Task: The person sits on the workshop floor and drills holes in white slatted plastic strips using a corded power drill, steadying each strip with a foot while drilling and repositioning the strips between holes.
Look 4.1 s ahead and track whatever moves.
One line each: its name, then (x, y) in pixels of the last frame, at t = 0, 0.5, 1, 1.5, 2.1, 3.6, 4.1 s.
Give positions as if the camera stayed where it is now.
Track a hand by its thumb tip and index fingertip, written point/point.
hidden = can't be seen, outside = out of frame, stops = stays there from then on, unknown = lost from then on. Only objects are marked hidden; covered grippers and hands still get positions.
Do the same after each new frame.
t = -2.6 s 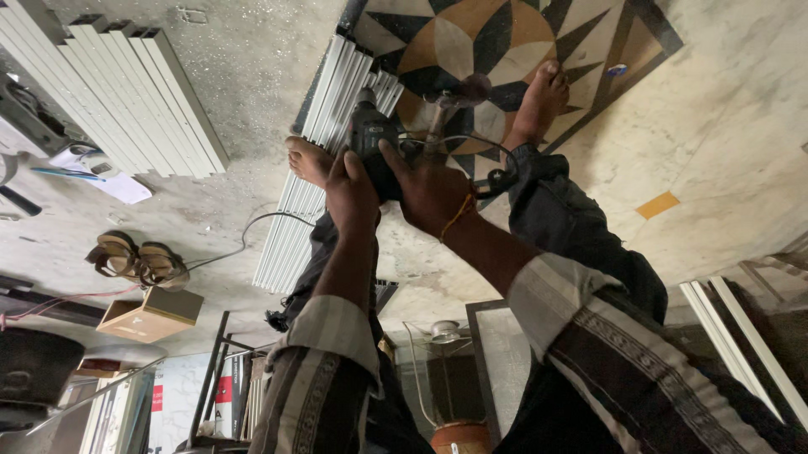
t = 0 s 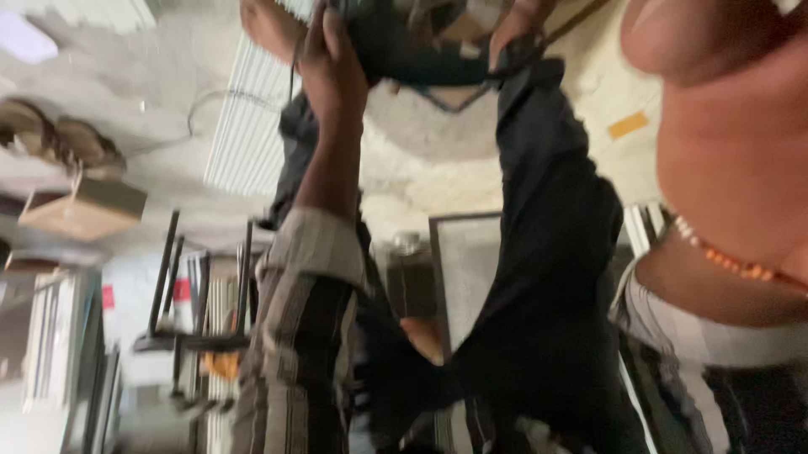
dark teal corded power drill: (385, 38) (367, 20) (360, 17) (353, 18) (354, 14) (355, 8) outside
left hand: (328, 21)/(327, 9) (326, 18)/(320, 3) (322, 19)/(315, 6) (315, 13)/(307, 2) (316, 10)/outside (318, 6)/outside outside

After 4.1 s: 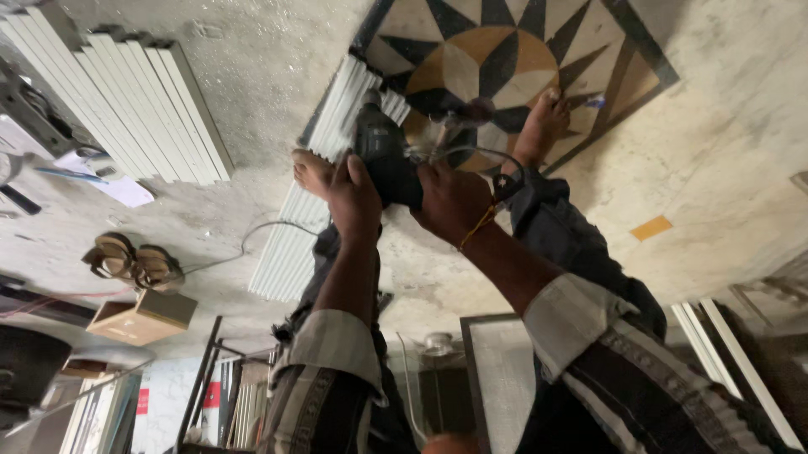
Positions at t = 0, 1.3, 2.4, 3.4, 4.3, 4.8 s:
dark teal corded power drill: (385, 158) (372, 161) (368, 159) stops
left hand: (353, 158)/(348, 150) (339, 160)/(336, 153) (332, 155)/(332, 150) (324, 161)/(322, 153) (328, 154)/(326, 148) (332, 157)/(330, 148)
right hand: (414, 204)/(422, 174) (400, 219)/(407, 181) (395, 206)/(408, 184) (389, 217)/(389, 175) (388, 207)/(397, 179) (392, 199)/(406, 185)

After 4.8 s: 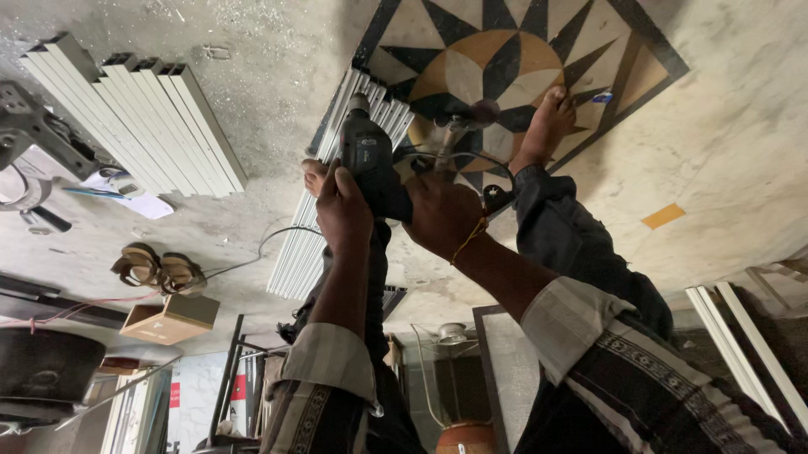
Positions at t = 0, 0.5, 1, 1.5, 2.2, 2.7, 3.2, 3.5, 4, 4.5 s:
dark teal corded power drill: (370, 166) (371, 165) (369, 162) (370, 159) (361, 162) (358, 161) (355, 159) (356, 157) (356, 175) (391, 326)
left hand: (341, 170)/(338, 159) (337, 167)/(336, 157) (334, 162)/(335, 155) (336, 159)/(334, 154) (326, 164)/(324, 155) (321, 159)/(320, 153) (322, 157)/(321, 153) (320, 156)/(320, 152) (323, 179)/(323, 168) (350, 341)/(363, 306)
right hand: (401, 209)/(414, 194) (400, 210)/(409, 193) (382, 221)/(408, 180) (400, 212)/(408, 177) (383, 218)/(393, 180) (375, 222)/(391, 182) (378, 215)/(391, 180) (372, 218)/(394, 183) (392, 231)/(390, 188) (458, 398)/(431, 332)

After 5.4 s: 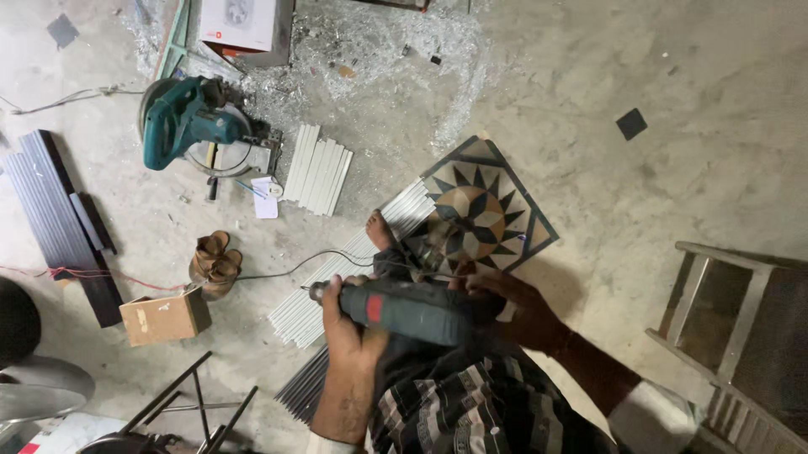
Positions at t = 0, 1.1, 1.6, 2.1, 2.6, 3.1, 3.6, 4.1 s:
dark teal corded power drill: (410, 311) (505, 328) (528, 358) (531, 352) (535, 354) (552, 355) (582, 392) (591, 416)
left hand: (335, 284)/(350, 288) (547, 352)/(529, 327) (570, 353)/(546, 343) (589, 368)/(569, 358) (597, 382)/(578, 363) (594, 351)/(597, 331) outside/(666, 447) outside
right hand: (472, 329)/(470, 283) (521, 346)/(511, 337) (530, 383)/(514, 368) (544, 377)/(517, 364) (541, 381)/(521, 368) (551, 377)/(527, 357) (573, 385)/(541, 359) (581, 409)/(547, 371)

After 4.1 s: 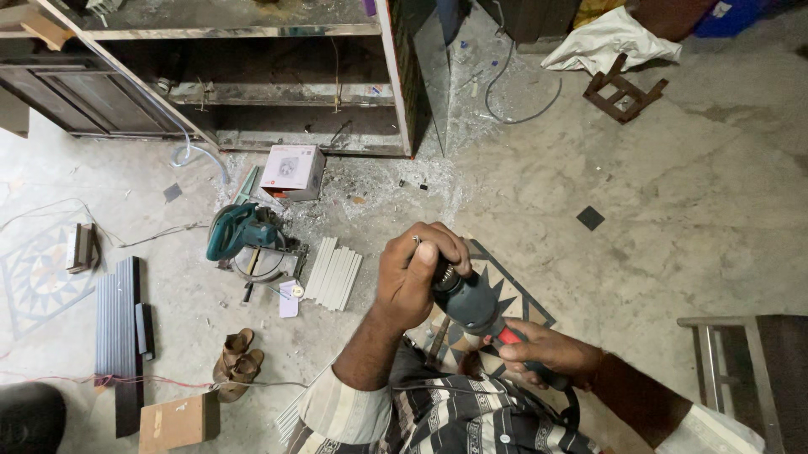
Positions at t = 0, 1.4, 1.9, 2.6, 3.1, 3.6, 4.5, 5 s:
dark teal corded power drill: (472, 303) (452, 333) (457, 328) (457, 328) (458, 332) (458, 328) (459, 332) (461, 326)
left hand: (430, 245)/(453, 256) (424, 247)/(449, 262) (412, 251)/(436, 268) (401, 268)/(422, 278) (407, 271)/(425, 279) (411, 258)/(429, 270) (413, 263)/(431, 268) (455, 286)/(445, 247)
right hand: (500, 347)/(484, 341) (487, 392)/(471, 360) (495, 389)/(495, 374) (496, 366)/(483, 357) (495, 372)/(478, 360) (494, 366)/(478, 355) (498, 372)/(494, 358) (497, 365)/(480, 362)

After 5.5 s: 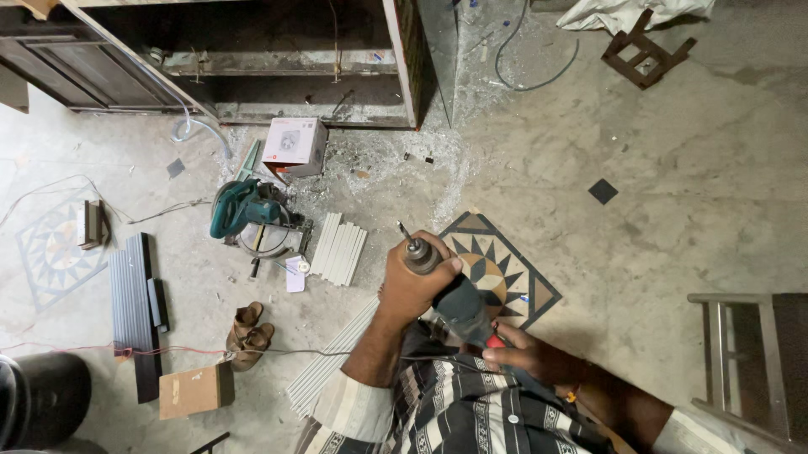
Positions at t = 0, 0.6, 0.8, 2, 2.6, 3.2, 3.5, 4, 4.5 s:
dark teal corded power drill: (460, 305) (465, 304) (464, 303) (466, 291) (526, 235) (460, 314) (443, 295) (441, 286) (438, 285)
left hand: (458, 264)/(447, 260) (458, 249)/(448, 248) (461, 251)/(450, 251) (457, 236)/(450, 238) (470, 171)/(486, 171) (460, 308)/(460, 312) (451, 304)/(440, 303) (444, 293)/(436, 289) (438, 291)/(431, 290)
right hand: (493, 348)/(477, 334) (490, 354)/(472, 343) (496, 347)/(475, 336) (494, 340)/(479, 326) (571, 284)/(537, 248) (463, 345)/(472, 298) (441, 301)/(446, 270) (440, 298)/(447, 277) (437, 293)/(444, 278)

